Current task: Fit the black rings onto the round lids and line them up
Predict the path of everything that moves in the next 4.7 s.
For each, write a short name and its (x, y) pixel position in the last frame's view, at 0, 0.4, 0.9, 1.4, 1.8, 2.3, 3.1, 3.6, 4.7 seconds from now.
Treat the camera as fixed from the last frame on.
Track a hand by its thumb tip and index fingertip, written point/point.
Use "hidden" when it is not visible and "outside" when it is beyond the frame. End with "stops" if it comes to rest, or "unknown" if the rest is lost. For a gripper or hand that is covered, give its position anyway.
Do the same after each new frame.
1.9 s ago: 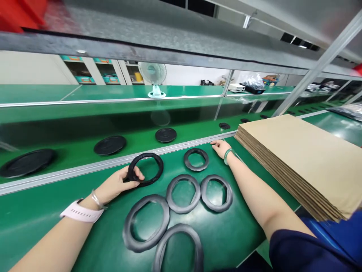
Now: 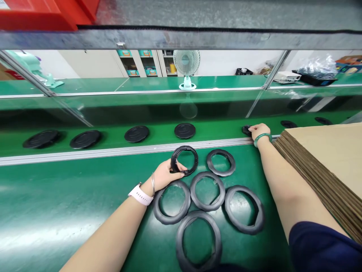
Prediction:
round black lid: (247, 131) (191, 161) (188, 160) stops
left hand: (185, 174)/(181, 170) (190, 176)/(186, 163) (189, 175)/(184, 160) (188, 173)/(183, 158) (188, 174)/(182, 158) (188, 174)/(183, 159) (188, 174)/(183, 160) (188, 174)/(182, 158) (184, 164)/(181, 155)
right hand: (249, 129)/(249, 130) (193, 156)/(191, 155) (190, 164)/(188, 162) (191, 163)/(188, 161) (190, 163)/(187, 162) (190, 163)/(188, 162) (190, 163)/(188, 162) (189, 163)/(183, 157) (186, 162)/(189, 153)

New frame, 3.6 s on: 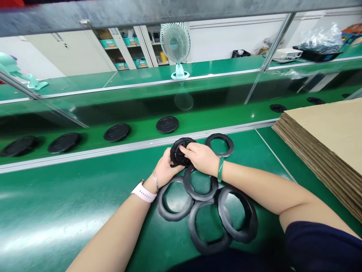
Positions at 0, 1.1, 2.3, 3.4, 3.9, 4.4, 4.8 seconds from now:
black plastic ring: (183, 152) (182, 154) (228, 115) (204, 117) stops
black plastic ring: (175, 198) (175, 198) (170, 161) (172, 146) (173, 145) (173, 145) (176, 149)
round black lid: (183, 152) (182, 154) (228, 115) (204, 117) stops
round black lid: (278, 108) (278, 108) (278, 108) hidden (253, 112) (235, 102) (139, 157)
left hand: (186, 166)/(179, 151) (181, 157)/(177, 148) (162, 181)/(177, 165) (165, 146)/(171, 149) (172, 153)/(167, 148) (175, 157)/(169, 146) (175, 162)/(175, 147)
right hand: (186, 155)/(180, 149) (182, 154)/(185, 144) (234, 114)/(235, 112) unknown

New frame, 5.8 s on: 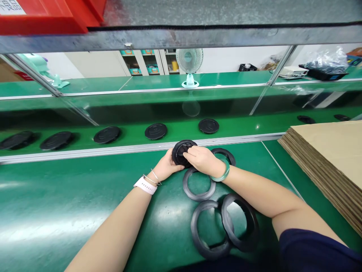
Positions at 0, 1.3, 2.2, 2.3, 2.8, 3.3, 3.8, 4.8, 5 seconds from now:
left hand: (185, 167)/(181, 148) (186, 167)/(181, 150) (186, 168)/(181, 152) (186, 168)/(180, 151) (187, 170)/(180, 150) (184, 160)/(181, 149) stops
right hand: (187, 157)/(186, 158) (187, 156)/(185, 155) (187, 156)/(182, 151) (187, 156)/(182, 153) (190, 147)/(189, 144) (188, 149)/(188, 145) (186, 157)/(186, 145) (185, 159)/(186, 147) (185, 159)/(187, 149)

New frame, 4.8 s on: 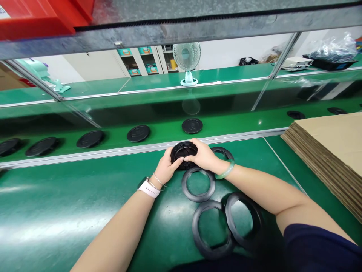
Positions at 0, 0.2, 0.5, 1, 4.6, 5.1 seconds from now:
black plastic ring: (184, 156) (184, 156) (196, 136) (224, 121) (206, 123) (206, 123)
round black lid: (184, 156) (184, 156) (196, 136) (224, 121) (206, 123) (206, 123)
round black lid: (296, 115) (296, 115) (296, 115) (296, 115) (296, 115) (280, 116)
left hand: (183, 157)/(179, 149) (183, 157)/(179, 149) (178, 154)/(178, 147) (193, 177)/(194, 172) unknown
right hand: (185, 158)/(186, 146) (185, 159)/(187, 148) (198, 137)/(201, 128) (214, 129)/(212, 130) (273, 117)/(270, 114) (277, 116)/(276, 113)

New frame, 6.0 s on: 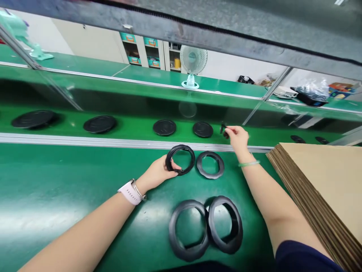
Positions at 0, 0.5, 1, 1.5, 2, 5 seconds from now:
round black lid: (224, 131) (179, 158) (180, 158) (180, 158) (180, 159) hidden
left hand: (179, 174)/(174, 166) (179, 173)/(177, 157) stops
right hand: (228, 130)/(226, 129) (182, 162)/(179, 161) stops

